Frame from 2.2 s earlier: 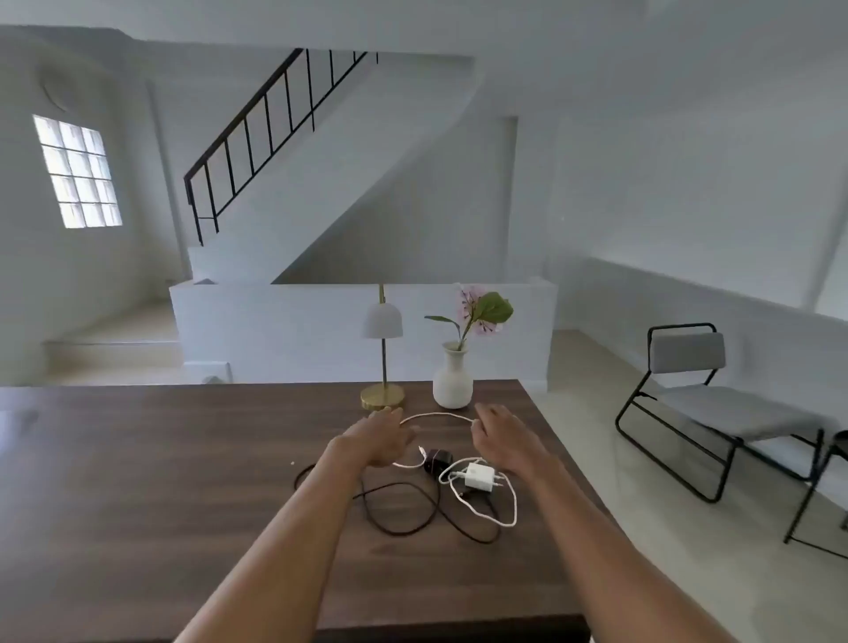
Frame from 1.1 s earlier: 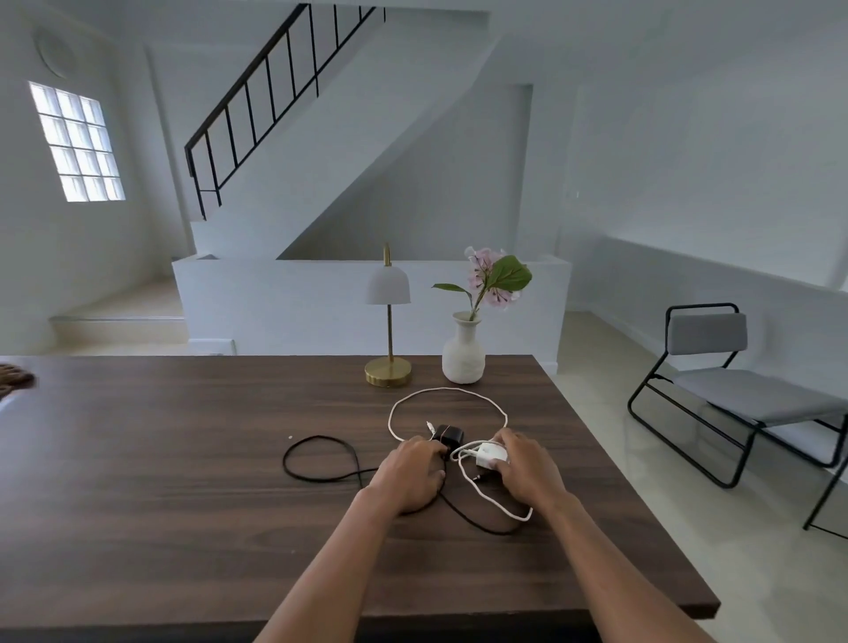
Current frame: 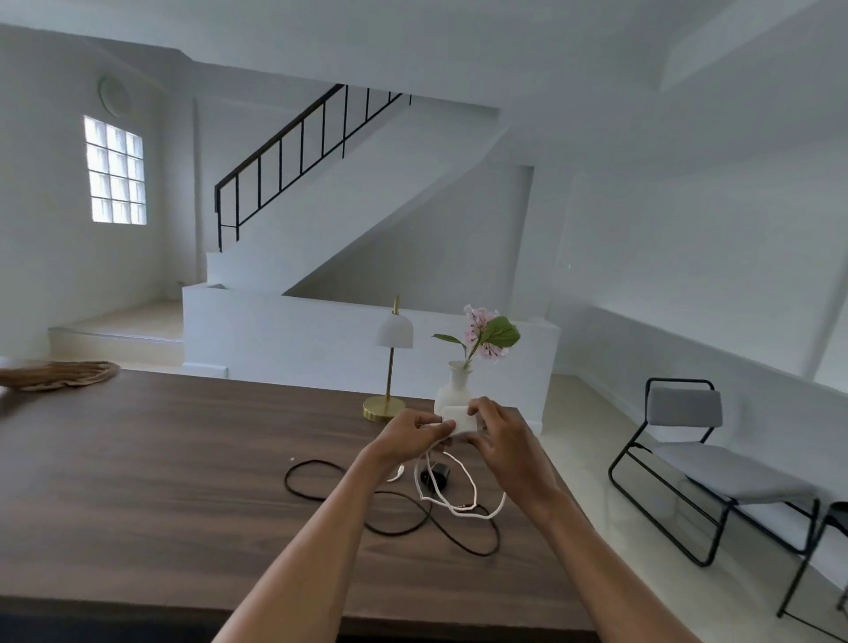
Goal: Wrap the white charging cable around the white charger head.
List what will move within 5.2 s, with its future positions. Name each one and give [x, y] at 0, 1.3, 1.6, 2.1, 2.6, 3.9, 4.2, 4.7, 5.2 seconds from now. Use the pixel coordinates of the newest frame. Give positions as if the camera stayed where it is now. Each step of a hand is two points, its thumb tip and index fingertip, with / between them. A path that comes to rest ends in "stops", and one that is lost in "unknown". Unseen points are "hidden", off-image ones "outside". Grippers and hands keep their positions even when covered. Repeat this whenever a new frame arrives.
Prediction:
white charger with cable: [458, 420] [441, 346] [443, 331] [414, 360] [450, 449] [438, 397] [441, 401] [436, 424] [480, 441]
left hand: [452, 421]/[453, 435] [436, 354]/[437, 353] [444, 343]/[439, 342] [417, 368]/[412, 363] [451, 463]/[453, 442] [443, 403]/[434, 391] [448, 408]/[433, 392] [442, 424]/[432, 415] [470, 444]/[476, 424]
right hand: [461, 433]/[473, 416] [445, 454]/[446, 461] [424, 442]/[416, 454] [477, 415]/[481, 435] [457, 416]/[461, 425] [458, 479]/[436, 495] [456, 488]/[439, 514] [505, 374]/[509, 387] [477, 324]/[488, 322]

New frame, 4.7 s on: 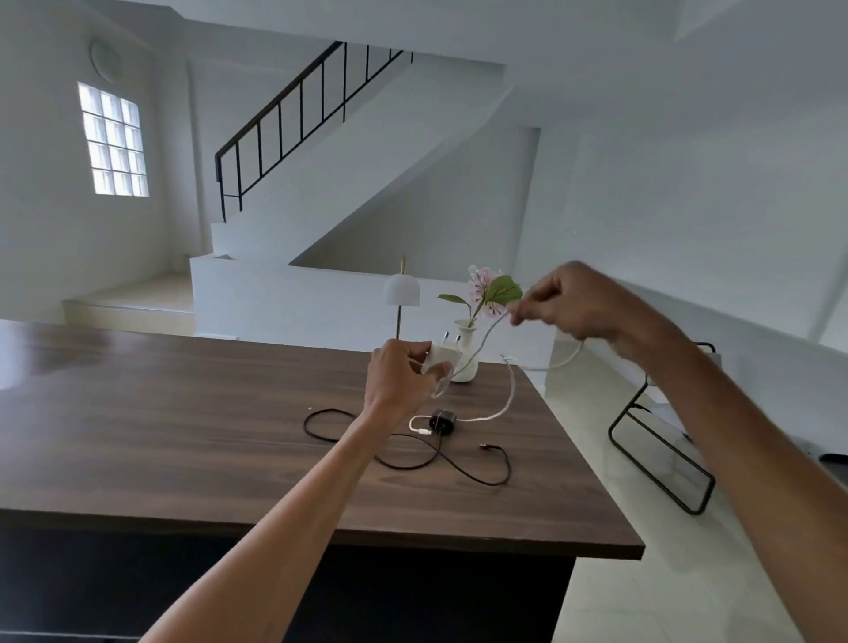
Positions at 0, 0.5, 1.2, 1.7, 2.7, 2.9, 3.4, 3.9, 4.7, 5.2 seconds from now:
white charger with cable: [444, 361] [483, 372] [438, 310] [434, 298] [405, 332] [414, 337] [415, 367] [401, 373] [438, 375] [458, 377]
left hand: [448, 363]/[439, 357] [474, 374]/[479, 359] [438, 316]/[437, 310] [442, 303]/[430, 289] [410, 341]/[404, 330] [414, 347]/[404, 348] [415, 376]/[402, 380] [401, 381]/[394, 379] [439, 381]/[429, 379] [452, 382]/[455, 371]
right hand: [506, 311]/[510, 322] [481, 266]/[490, 266] [447, 393]/[442, 419] [497, 377]/[483, 378] [522, 293]/[557, 320] [516, 278]/[538, 308] [509, 230]/[516, 242] [490, 236]/[497, 249] [481, 227]/[486, 238] [479, 244]/[485, 254]

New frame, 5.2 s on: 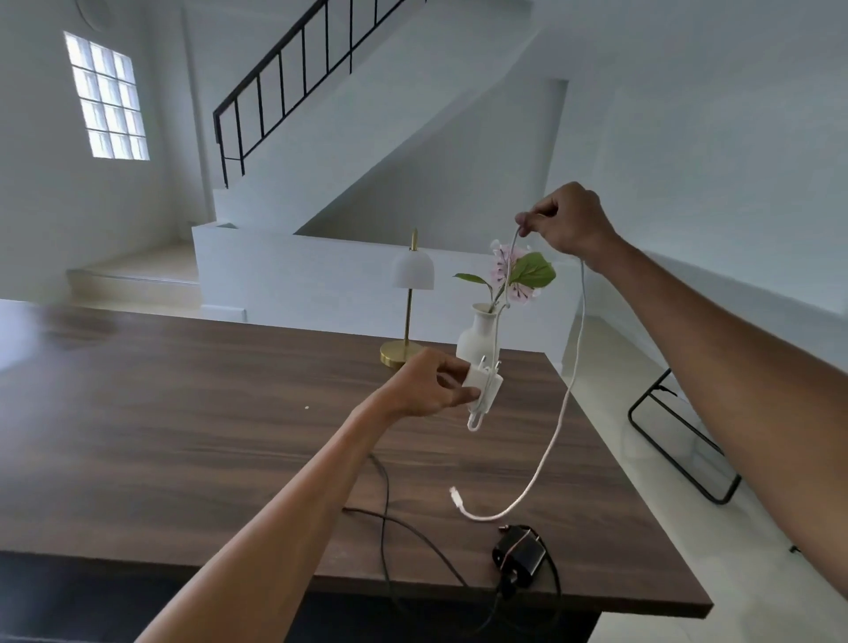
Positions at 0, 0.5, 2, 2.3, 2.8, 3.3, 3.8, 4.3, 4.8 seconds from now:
white charger with cable: [482, 387] [501, 326] [497, 343] [521, 352] [441, 322] [495, 312] [504, 322] [492, 323] [493, 326]
left hand: [474, 394]/[477, 378] [488, 331]/[508, 317] [497, 351]/[489, 331] [516, 362]/[510, 335] [444, 323]/[440, 321] [501, 313]/[484, 313] [504, 324]/[493, 325] [498, 331]/[483, 320] [492, 341]/[490, 314]
right hand: [514, 216]/[520, 229] [522, 326]/[526, 340] [562, 199]/[587, 233] [538, 182]/[565, 212] [613, 336]/[609, 362] [524, 399]/[518, 371] [508, 399]/[508, 395] [518, 390]/[495, 402] [521, 361]/[521, 411]

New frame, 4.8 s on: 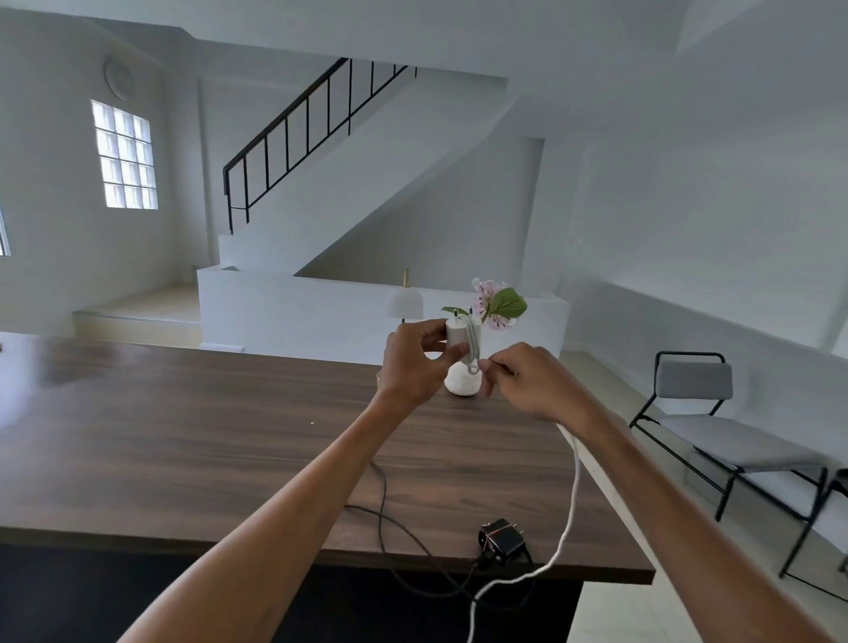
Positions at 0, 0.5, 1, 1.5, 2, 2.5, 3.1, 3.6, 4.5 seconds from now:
white charger with cable: [462, 337] [462, 349] [483, 376] [469, 379] [438, 342] [487, 457] [448, 409] [457, 473] [411, 447]
left hand: [463, 348]/[461, 329] [465, 355]/[451, 339] [479, 386]/[479, 363] [459, 381]/[467, 371] [439, 346]/[437, 340] [488, 460]/[487, 436] [442, 427]/[446, 404] [457, 481]/[455, 450] [405, 453]/[415, 447]
right hand: [482, 360]/[483, 396] [486, 363]/[498, 359] [478, 312]/[496, 304] [476, 369]/[479, 403] [472, 434]/[465, 470] [492, 385]/[509, 395] [473, 461]/[465, 494] [483, 444]/[510, 463] [448, 538]/[448, 522]

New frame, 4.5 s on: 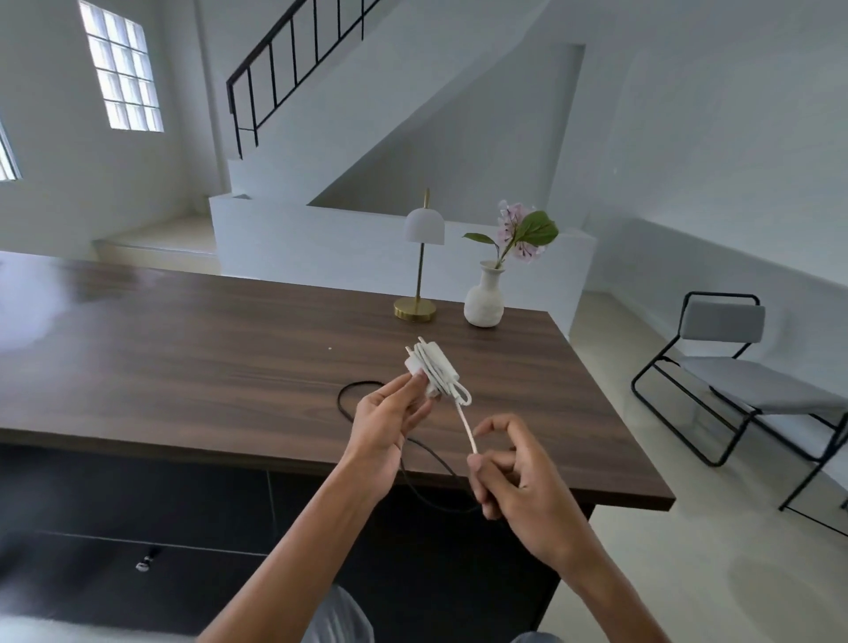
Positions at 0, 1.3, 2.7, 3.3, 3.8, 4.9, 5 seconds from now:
white charger with cable: [433, 369] [469, 433] [468, 423] [463, 420] [460, 411] [464, 403] [466, 404]
left hand: [426, 374]/[437, 370] [471, 435]/[466, 431] [467, 428]/[474, 422] [463, 424]/[470, 419] [458, 414]/[466, 411] [463, 410]/[469, 400] [466, 411]/[471, 399]
right hand: [470, 458]/[471, 443] [507, 407]/[501, 407] [484, 427]/[483, 425] [480, 423]/[477, 419] [478, 414]/[479, 413] [485, 412]/[480, 408] [487, 409]/[482, 406]

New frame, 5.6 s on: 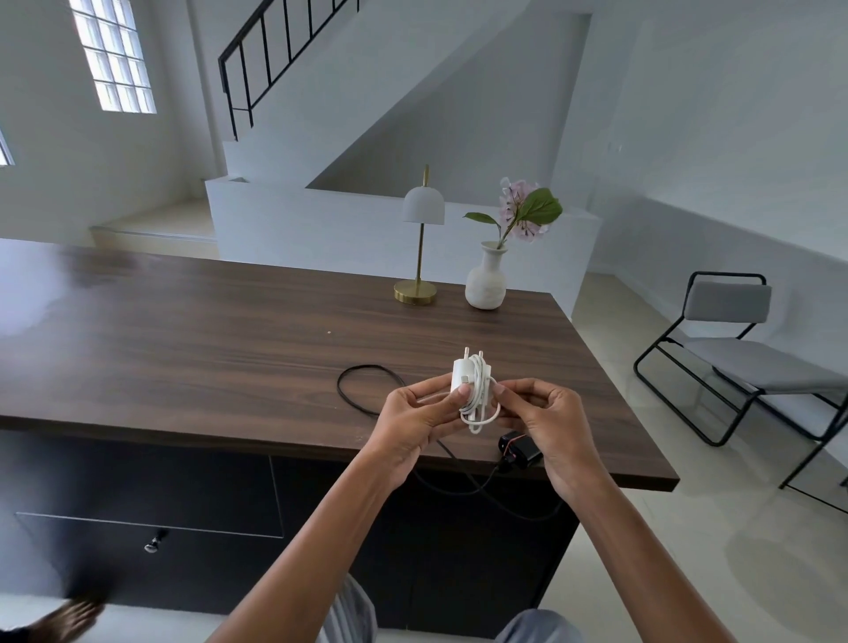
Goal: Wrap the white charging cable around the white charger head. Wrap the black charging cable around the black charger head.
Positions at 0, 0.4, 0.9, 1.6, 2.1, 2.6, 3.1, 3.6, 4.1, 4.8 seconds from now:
white charger with cable: [472, 383] [465, 383] [473, 386] [473, 397] [472, 389] [469, 368] [472, 355] [465, 360] stops
black charger with cable: [519, 449] [519, 449] [519, 449] [519, 449] [519, 449] [519, 449] [519, 449] [522, 439] [490, 356] [440, 301]
left hand: [471, 389]/[476, 377] [467, 385]/[471, 378] [471, 391]/[479, 377] [473, 401]/[476, 389] [472, 399]/[466, 384] [475, 378]/[457, 361] [475, 366]/[462, 354] [535, 453]/[503, 429] [498, 361]/[493, 367] [439, 303]/[438, 300]
right hand: [494, 388]/[491, 389] [483, 384]/[476, 380] [487, 380]/[498, 352] [470, 366]/[470, 359] [482, 340]/[483, 346] [522, 368]/[522, 363] [532, 405]/[531, 396] [546, 406]/[535, 399] [522, 404]/[514, 399] [478, 361]/[469, 384]

